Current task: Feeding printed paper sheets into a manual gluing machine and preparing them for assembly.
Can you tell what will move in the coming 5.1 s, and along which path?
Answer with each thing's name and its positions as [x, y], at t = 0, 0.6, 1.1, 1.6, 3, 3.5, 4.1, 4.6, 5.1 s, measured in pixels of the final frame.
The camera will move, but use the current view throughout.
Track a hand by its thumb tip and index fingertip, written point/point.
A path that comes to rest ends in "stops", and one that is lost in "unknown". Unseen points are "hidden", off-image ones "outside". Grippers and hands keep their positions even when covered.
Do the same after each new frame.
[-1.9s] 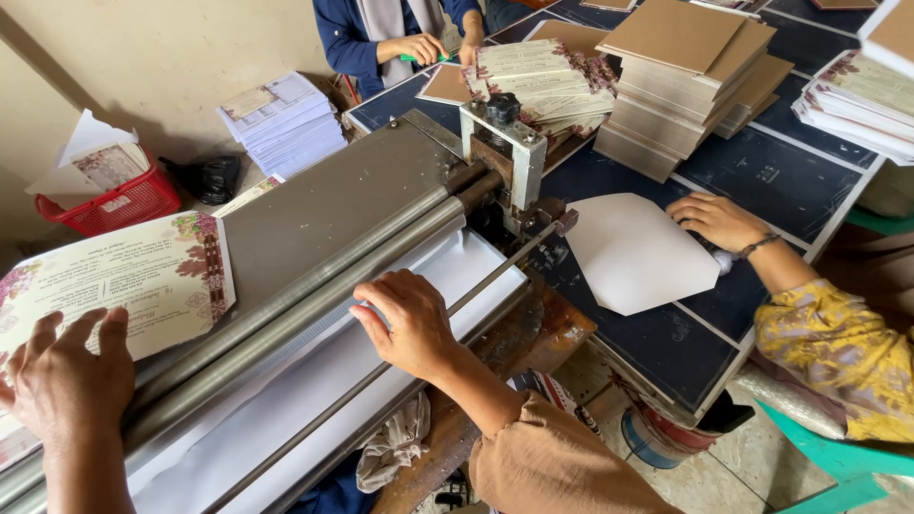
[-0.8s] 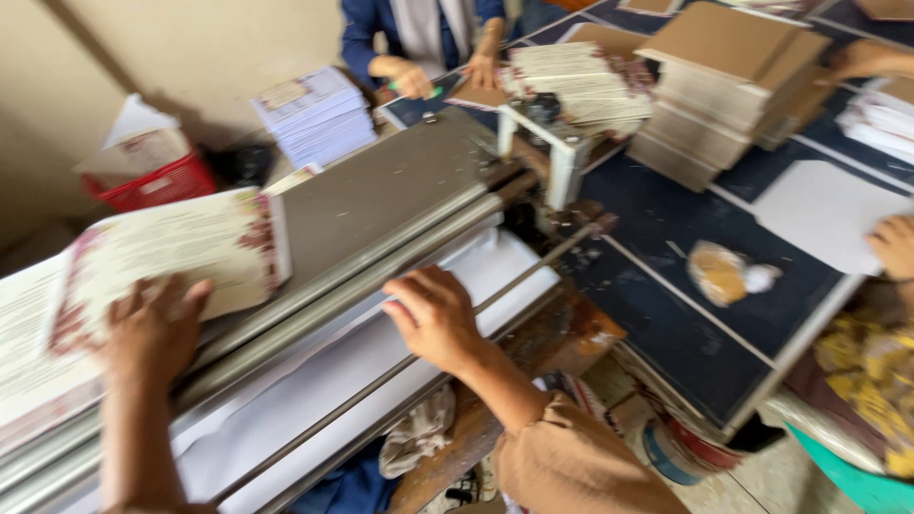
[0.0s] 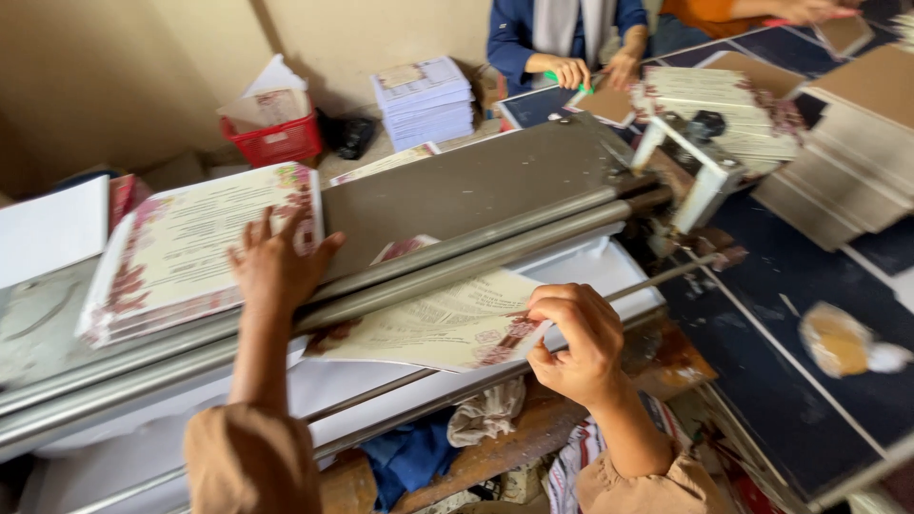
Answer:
floral printed paper sheet: [428, 314] [845, 285] [849, 340] stops
floral printed paper sheet: [200, 246] [230, 231] [242, 216] [414, 204] [396, 197] [272, 105] [340, 201] stops
left hand: [341, 238]/[306, 210] [299, 246]/[288, 231] [296, 215]/[298, 219] [456, 250]/[469, 232] [436, 251]/[452, 230] [278, 181]/[265, 155] [412, 232]/[405, 201] [390, 229]/[379, 214] [372, 231]/[361, 218]
right hand: [538, 320]/[528, 323] [801, 370]/[819, 378] [814, 331]/[859, 343] [587, 286]/[629, 254] [584, 292]/[601, 264] [582, 291]/[596, 263] [538, 271]/[551, 246] [529, 286]/[538, 259] [514, 302]/[523, 276]

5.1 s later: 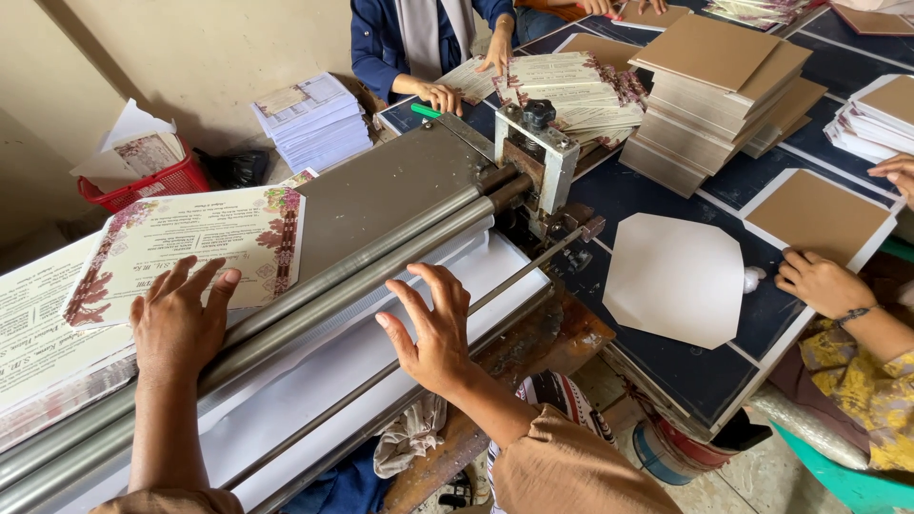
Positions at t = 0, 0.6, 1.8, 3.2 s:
left hand: [231, 274]/[221, 262] [221, 278]/[209, 267] [217, 279]/[203, 269] [217, 279]/[202, 269]
right hand: [382, 315]/[388, 286] [382, 317]/[386, 293] [380, 319]/[384, 303] [380, 320]/[383, 307]

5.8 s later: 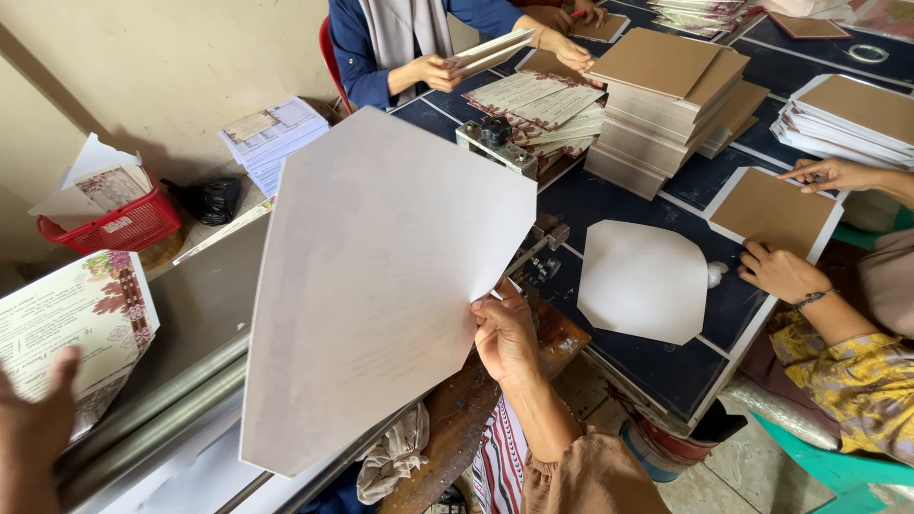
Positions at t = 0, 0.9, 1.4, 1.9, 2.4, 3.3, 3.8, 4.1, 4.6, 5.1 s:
floral printed paper sheet: [378, 278] [335, 305] [337, 304] [341, 305] [337, 310] [317, 316] [522, 183] [586, 191] [660, 259] [651, 288]
floral printed paper sheet: [64, 326] [49, 337] [48, 337] [55, 332] [55, 332] [107, 288] [84, 300] [76, 303] [56, 311] [135, 278]
left hand: [72, 350]/[8, 359] [152, 320]/[129, 331] [140, 338]/[131, 333] [159, 342]/[126, 333] [182, 324]/[114, 338] [140, 335]/[110, 327] [133, 335]/[106, 333] [124, 327]/[105, 318] [110, 311]/[99, 302] [224, 295]/[201, 269]
right hand: [470, 307]/[482, 275] [454, 318]/[464, 298] [455, 319]/[462, 294] [455, 319]/[464, 298] [455, 321]/[464, 301] [456, 319]/[465, 298] [541, 285]/[563, 284] [573, 290]/[589, 299] [643, 327]/[649, 323] [609, 279]/[633, 270]

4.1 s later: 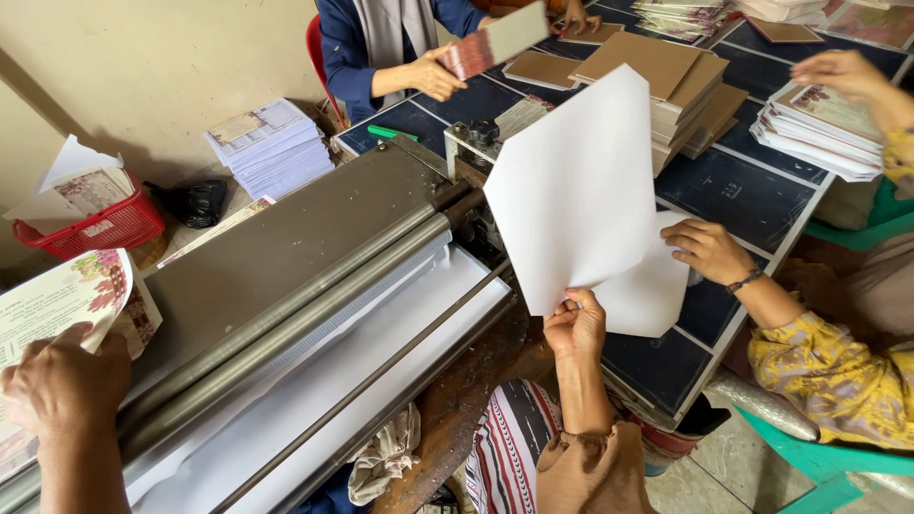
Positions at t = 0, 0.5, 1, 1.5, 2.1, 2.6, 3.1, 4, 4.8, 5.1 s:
floral printed paper sheet: [576, 193] [645, 259] [629, 296] stops
floral printed paper sheet: [57, 311] [36, 320] [120, 285] [167, 280] [275, 363] [351, 285] [334, 279] [334, 283] [345, 269] [390, 225]
floral printed paper sheet: [140, 317] [140, 317] [140, 317] [140, 317] [140, 317] [140, 317] [9, 363] [114, 299] [109, 313] [115, 313]
left hand: [107, 336]/[87, 326] [93, 319]/[82, 310] [213, 301]/[188, 275] [238, 304]/[235, 296] [163, 327]/[135, 314] [132, 358]/[70, 334] [130, 342]/[78, 333] [180, 287]/[173, 271] [191, 309]/[193, 289] [203, 304]/[186, 292]
right hand: [563, 291]/[580, 299] [632, 326]/[638, 322] [599, 279]/[622, 270] [349, 325]/[346, 284] [386, 345]/[378, 348] [476, 303]/[488, 280] [464, 305]/[476, 277] [462, 313]/[470, 287] [477, 310]/[484, 287] [495, 300]/[507, 281]

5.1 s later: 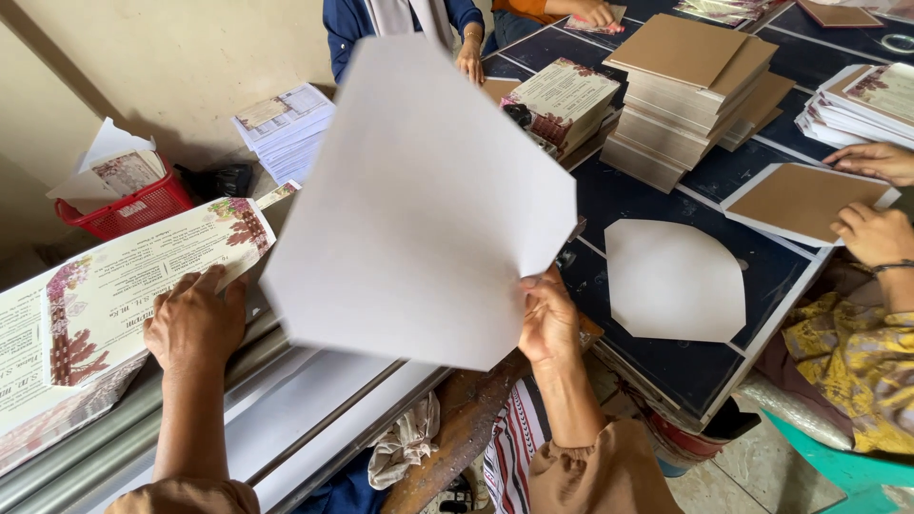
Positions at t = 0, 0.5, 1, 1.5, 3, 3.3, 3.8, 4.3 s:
floral printed paper sheet: [421, 207] [564, 162] [630, 193] [645, 222] [647, 275] stops
left hand: [237, 281]/[221, 268] [235, 283]/[217, 270] [232, 282]/[215, 271] [231, 282]/[213, 270] [221, 277]/[188, 280] [213, 279]/[181, 281] stops
right hand: [524, 287]/[537, 269] [586, 268]/[599, 258] [626, 281]/[634, 280] [637, 301]/[653, 309] [378, 408]/[376, 389] [376, 409]/[374, 395] [375, 409]/[373, 401] [374, 409]/[372, 404]

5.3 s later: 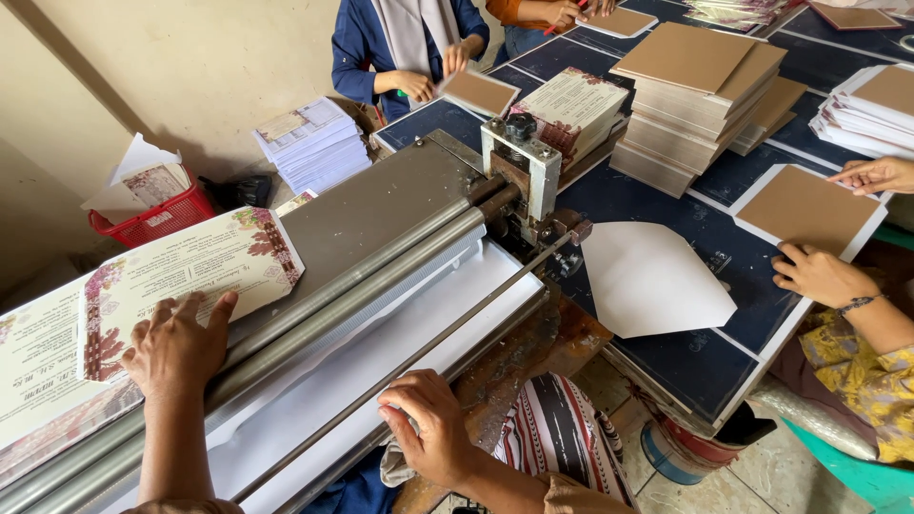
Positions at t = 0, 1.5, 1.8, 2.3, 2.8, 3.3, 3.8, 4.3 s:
floral printed paper sheet: [186, 287] [322, 357] [380, 341] [409, 238] [408, 240] [407, 238] stops
floral printed paper sheet: [40, 357] [40, 357] [40, 357] [55, 354] stops
left hand: [227, 290]/[196, 291] [220, 304]/[202, 299] [216, 324]/[156, 307] [190, 328]/[159, 321] [180, 316]/[163, 317] [160, 316]/[158, 315] [158, 337]/[139, 319] [158, 339]/[149, 319]
right hand: [384, 406]/[380, 403] [416, 348]/[408, 355] [495, 309]/[499, 307] [508, 288]/[524, 265] [507, 292]/[522, 268] [506, 292]/[521, 273] stops

